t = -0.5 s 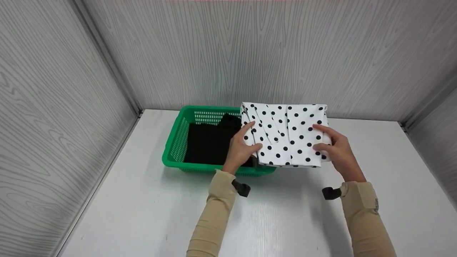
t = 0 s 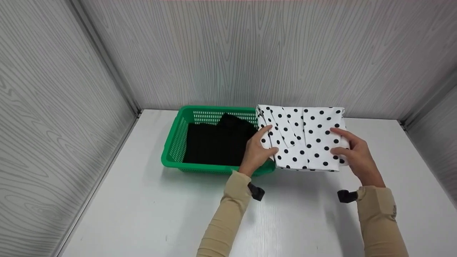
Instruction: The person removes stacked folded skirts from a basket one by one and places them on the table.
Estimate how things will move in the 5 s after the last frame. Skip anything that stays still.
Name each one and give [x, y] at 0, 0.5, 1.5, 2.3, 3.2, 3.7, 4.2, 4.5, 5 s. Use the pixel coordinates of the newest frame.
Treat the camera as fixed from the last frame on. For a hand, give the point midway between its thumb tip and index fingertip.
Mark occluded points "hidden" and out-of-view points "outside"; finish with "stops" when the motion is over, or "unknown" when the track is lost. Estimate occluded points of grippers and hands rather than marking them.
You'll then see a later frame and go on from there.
white polka-dot skirt: [302, 138] [317, 146] [318, 168] [314, 169] [313, 148] [312, 143] stops
left hand: [271, 134] [286, 140] [290, 166] [300, 198] [297, 172] [295, 164] [303, 157] [280, 151] [248, 144]
right hand: [325, 137] [338, 145] [338, 164] [336, 196] [328, 170] [326, 163] [324, 146] [309, 142] [283, 135]

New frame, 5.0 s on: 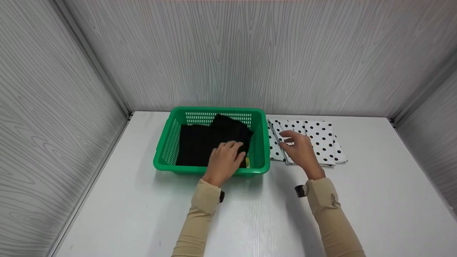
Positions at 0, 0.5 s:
left hand: [241, 145] [217, 142]
right hand: [276, 135] [258, 133]

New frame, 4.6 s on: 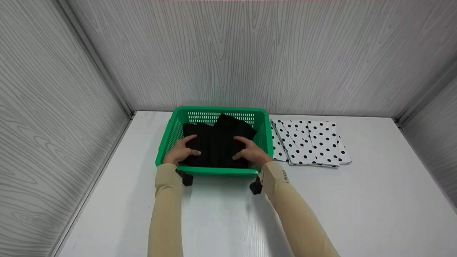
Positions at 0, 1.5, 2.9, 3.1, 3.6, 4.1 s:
black skirt: [218, 143] [219, 143] [220, 139] [220, 138] [225, 134] [241, 132]
right hand: [231, 144] [233, 140] [239, 134] [239, 134] [246, 130] [263, 131]

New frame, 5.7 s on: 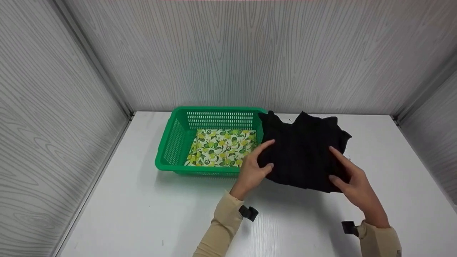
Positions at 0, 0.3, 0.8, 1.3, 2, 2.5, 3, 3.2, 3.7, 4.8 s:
black skirt: [301, 153] [315, 166] [317, 196] [312, 191] [312, 188] stops
left hand: [271, 148] [282, 160] [287, 189] [279, 190] [275, 190] [255, 168] [222, 141] [217, 134] [209, 131] [199, 133]
right hand: [326, 159] [339, 170] [341, 197] [334, 199] [340, 187] [321, 155] [273, 143] [265, 136] [248, 129] [238, 134]

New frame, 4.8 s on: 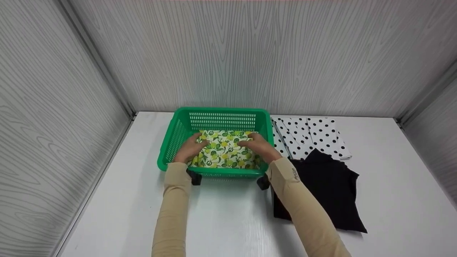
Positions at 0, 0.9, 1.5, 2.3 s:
lemon-print skirt: [225, 149] [224, 149] [224, 149] [233, 137]
left hand: [201, 133] [201, 141] [202, 146] [208, 129]
right hand: [241, 136] [240, 144] [237, 153] [252, 130]

